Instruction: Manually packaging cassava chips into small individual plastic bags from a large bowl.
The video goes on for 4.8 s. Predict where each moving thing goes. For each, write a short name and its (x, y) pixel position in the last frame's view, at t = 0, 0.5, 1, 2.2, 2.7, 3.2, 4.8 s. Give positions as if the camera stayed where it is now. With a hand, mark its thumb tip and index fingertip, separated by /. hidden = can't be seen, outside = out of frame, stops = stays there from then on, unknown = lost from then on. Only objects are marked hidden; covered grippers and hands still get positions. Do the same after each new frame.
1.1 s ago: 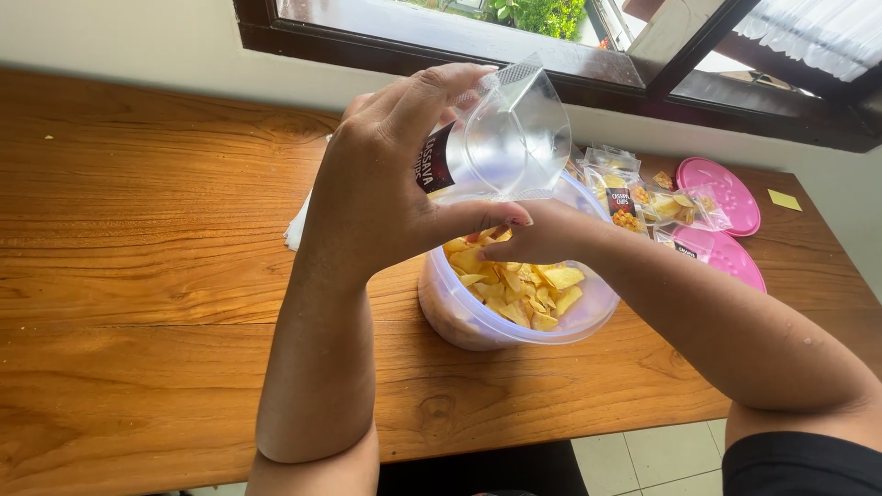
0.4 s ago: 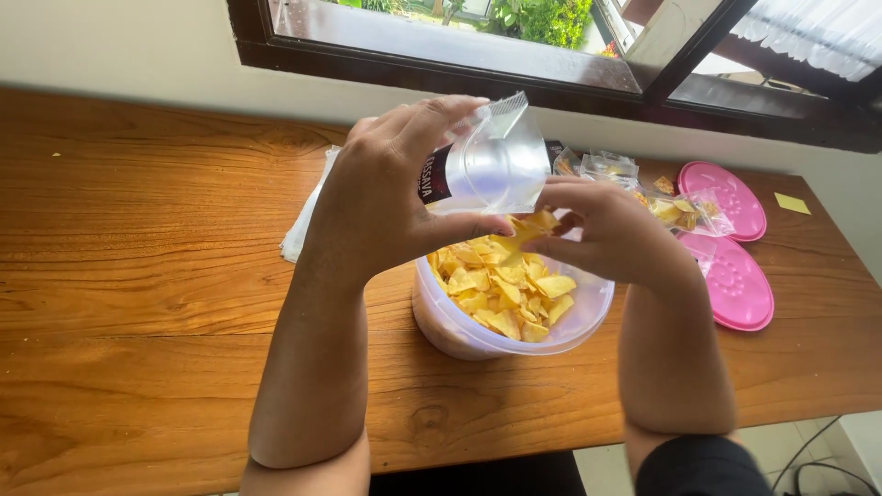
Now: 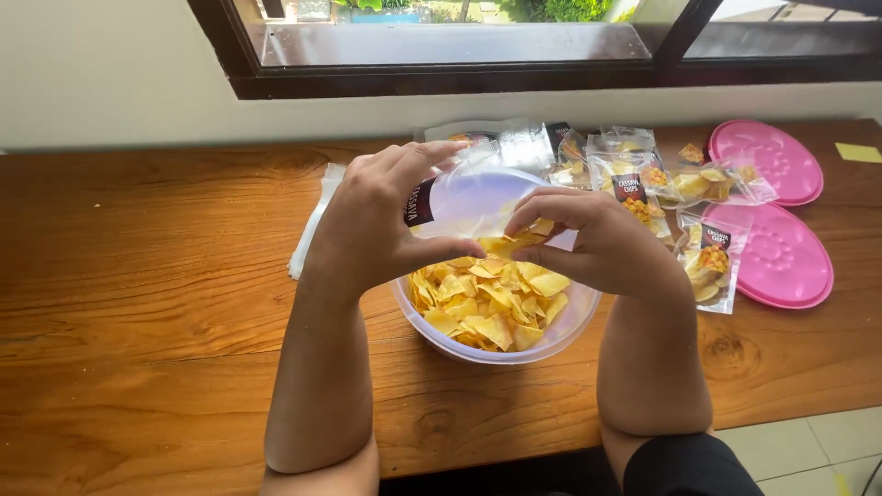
clear plastic chip bag with dark label: (462, 207) (469, 210) (345, 263) outside outside outside (465, 227)
handful of yellow cassava chips: (521, 240) (527, 246) (336, 277) hidden hidden hidden hidden
handful of yellow cassava chips: hidden hidden hidden hidden hidden (539, 189) (469, 229)
left hand: (485, 258)/(467, 147) (491, 267)/(473, 159) (397, 327)/(335, 211) outside outside outside/(208, 444) (485, 280)/(450, 164)
right hand: (513, 256)/(512, 240) (526, 263)/(524, 245) (490, 275)/(473, 262) unknown

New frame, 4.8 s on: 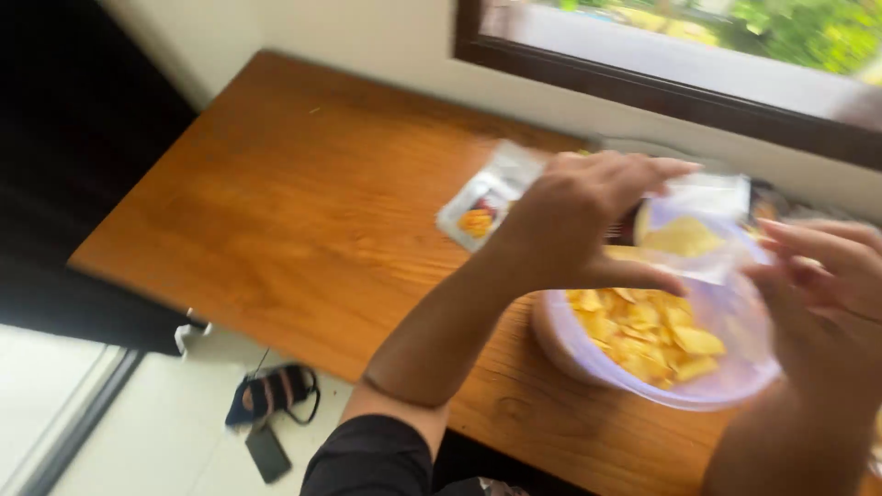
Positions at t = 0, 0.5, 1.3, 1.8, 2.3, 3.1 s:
clear plastic chip bag with dark label: (678, 234) (561, 160) (595, 179) (634, 197) (634, 207) (651, 245)
left hand: (678, 293)/(690, 168) (613, 224)/(580, 90) (620, 254)/(610, 116) (653, 256)/(662, 131) (654, 273)/(663, 145) (656, 311)/(683, 201)

